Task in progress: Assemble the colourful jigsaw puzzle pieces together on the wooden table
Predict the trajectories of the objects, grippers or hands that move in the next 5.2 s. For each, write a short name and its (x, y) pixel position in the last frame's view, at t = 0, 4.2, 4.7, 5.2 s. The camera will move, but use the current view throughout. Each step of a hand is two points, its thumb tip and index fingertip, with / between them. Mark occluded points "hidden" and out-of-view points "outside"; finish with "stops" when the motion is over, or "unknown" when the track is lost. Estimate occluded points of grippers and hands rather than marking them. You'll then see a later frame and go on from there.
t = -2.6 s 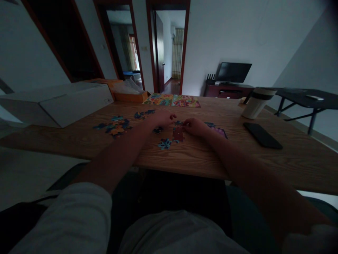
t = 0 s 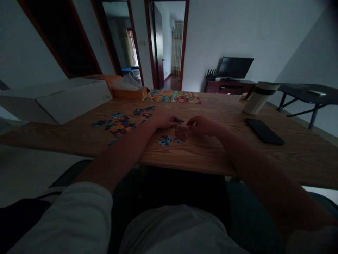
dark blue and orange jigsaw piece: hidden hidden (124, 119) (152, 111)
right hand: (190, 128)/(187, 128) (196, 122)/(190, 119) (196, 122)/(190, 119) (192, 119)/(187, 118)

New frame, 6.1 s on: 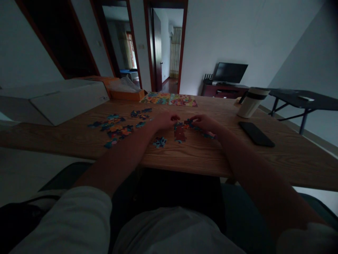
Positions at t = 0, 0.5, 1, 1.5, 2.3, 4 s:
dark blue and orange jigsaw piece: (189, 123) (187, 125) (187, 130) stops
left hand: (177, 122)/(180, 120) (179, 128)/(182, 127) (179, 129)/(181, 127) (178, 129)/(181, 126) (184, 143)/(184, 140) (119, 127)/(119, 123)
right hand: (192, 124)/(188, 122) (191, 124)/(187, 123) (193, 128)/(188, 128) (191, 132)/(189, 131) (191, 124)/(192, 124) (197, 120)/(195, 117)

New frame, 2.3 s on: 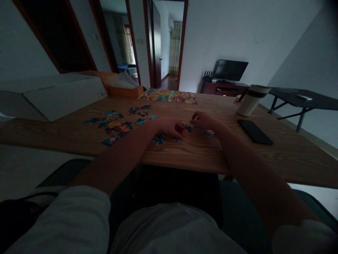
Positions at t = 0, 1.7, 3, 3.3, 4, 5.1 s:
left hand: (183, 140)/(184, 138) (117, 123)/(117, 120) (174, 121)/(169, 122) unknown
right hand: (190, 122)/(192, 121) (196, 117)/(195, 115) (190, 120)/(187, 120) (192, 120)/(189, 121) (191, 134)/(193, 133) (191, 126)/(187, 123)

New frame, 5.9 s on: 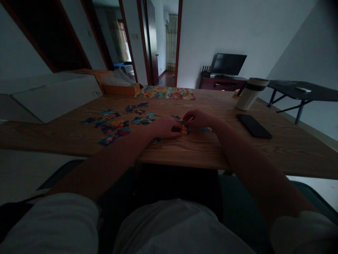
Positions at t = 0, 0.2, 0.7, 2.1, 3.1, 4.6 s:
left hand: (181, 135)/(183, 133) (181, 135)/(184, 133) (180, 134)/(184, 133) (133, 106)/(134, 107) unknown
right hand: (184, 124)/(183, 123) (183, 128)/(182, 126) (183, 128)/(182, 126) (195, 109)/(193, 110) (197, 106)/(195, 107) (201, 94)/(199, 97)

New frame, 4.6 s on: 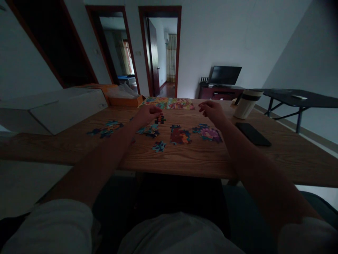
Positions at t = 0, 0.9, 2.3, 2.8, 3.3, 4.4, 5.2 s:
dark teal jigsaw piece: (160, 119) (196, 129) (198, 128) (198, 127) (193, 128) stops
left hand: (162, 113)/(161, 112) (191, 132)/(191, 128) (193, 130)/(197, 130) (193, 129)/(196, 131) (181, 123)/(184, 121) (178, 121)/(179, 117) (117, 150)/(116, 145)
right hand: (200, 104)/(199, 106) (199, 135)/(195, 128) (205, 132)/(200, 126) (203, 133)/(200, 127) (203, 134)/(200, 127) (198, 131)/(195, 126) (205, 132)/(201, 130)

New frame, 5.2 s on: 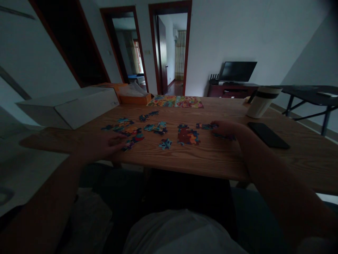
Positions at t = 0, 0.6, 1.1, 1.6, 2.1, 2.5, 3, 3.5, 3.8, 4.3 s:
left hand: (127, 145)/(127, 140) (137, 132)/(134, 128) (142, 123)/(143, 121) (171, 117)/(173, 114) (143, 119)/(143, 117) unknown

